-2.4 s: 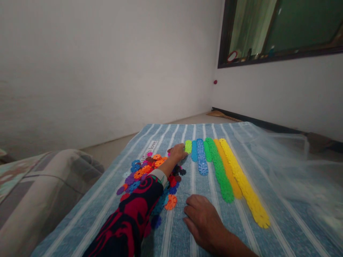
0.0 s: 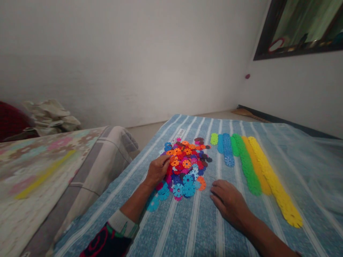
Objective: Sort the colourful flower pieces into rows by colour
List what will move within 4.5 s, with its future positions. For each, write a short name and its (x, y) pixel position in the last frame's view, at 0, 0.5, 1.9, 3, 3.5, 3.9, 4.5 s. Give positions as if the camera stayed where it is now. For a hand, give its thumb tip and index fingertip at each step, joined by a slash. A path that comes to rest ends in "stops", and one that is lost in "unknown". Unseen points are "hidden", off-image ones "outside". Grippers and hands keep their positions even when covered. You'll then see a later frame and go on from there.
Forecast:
left hand: (169, 161)/(172, 159) (169, 161)/(172, 159) (170, 162)/(172, 162) (172, 166)/(174, 166) (168, 163)/(171, 163) (165, 166)/(167, 168) (167, 167)/(168, 169)

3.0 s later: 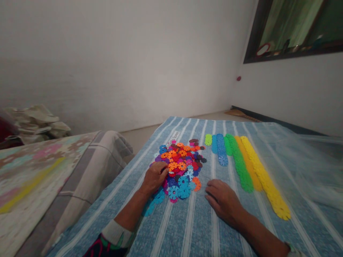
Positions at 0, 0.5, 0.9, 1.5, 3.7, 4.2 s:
left hand: (168, 169)/(169, 169) (163, 167)/(166, 166) (160, 169)/(162, 171) (162, 170)/(164, 172) (159, 193)/(156, 192) (158, 190)/(154, 188)

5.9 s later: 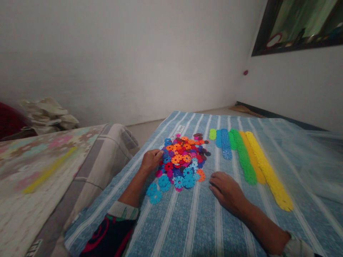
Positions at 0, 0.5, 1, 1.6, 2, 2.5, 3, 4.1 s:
blue flower piece: (162, 156) (191, 169) (205, 179) (228, 154) (227, 156) stops
blue flower piece: hidden hidden hidden hidden hidden (167, 158) (168, 157) (190, 170)
left hand: (163, 152)/(162, 160) (192, 167)/(189, 174) (199, 175)/(197, 182) (164, 156)/(165, 160) (161, 159)/(163, 161) (168, 162)/(167, 162) (169, 162)/(169, 160) (189, 169)/(188, 168)
right hand: (212, 186)/(210, 186) (211, 182)/(208, 175) (213, 177)/(209, 181) (233, 153)/(232, 155) (231, 154)/(231, 155) (205, 172)/(205, 175) (205, 174)/(204, 177) (198, 172)/(197, 169)

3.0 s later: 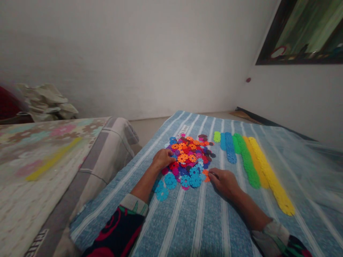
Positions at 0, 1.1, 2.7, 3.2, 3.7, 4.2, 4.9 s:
blue flower piece: (174, 155) (200, 168) hidden (233, 157) (233, 157) (233, 157) hidden
blue flower piece: hidden hidden hidden (169, 158) (169, 158) (194, 169) (233, 158)
left hand: (174, 160)/(174, 158) (197, 167)/(196, 166) (167, 168)/(167, 168) (168, 168)/(165, 165) (170, 159)/(164, 158) (191, 168)/(187, 168) (193, 165)/(189, 167)
right hand: (210, 174)/(209, 177) (206, 171)/(204, 169) unknown

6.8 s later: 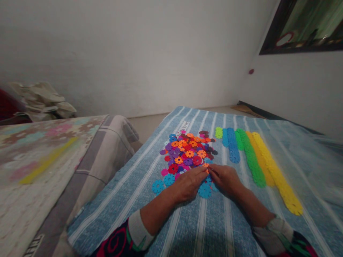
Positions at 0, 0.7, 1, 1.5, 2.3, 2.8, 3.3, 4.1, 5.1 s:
left hand: (203, 183)/(214, 176) (183, 163)/(188, 160) (190, 163)/(194, 160) (196, 170)/(195, 175) (194, 160)/(195, 161) (190, 159)/(190, 158) unknown
right hand: (210, 171)/(209, 174) (209, 170)/(207, 172) (209, 170)/(207, 172) (210, 168)/(210, 171) (216, 163)/(214, 163) (215, 164)/(213, 164) (215, 164)/(214, 165) (216, 164)/(214, 165) (219, 169)/(215, 168)

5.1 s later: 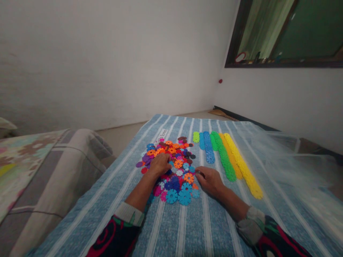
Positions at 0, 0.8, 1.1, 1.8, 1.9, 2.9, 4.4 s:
teal blue flower piece: (171, 163) (170, 163) (170, 163) (202, 145) (202, 144) (201, 144) (204, 148)
left hand: (168, 166)/(169, 164) (167, 166)/(168, 164) (166, 166)/(169, 165) (196, 148)/(199, 146) (198, 147)/(200, 146) (198, 148)/(199, 145) (191, 170)/(190, 170)

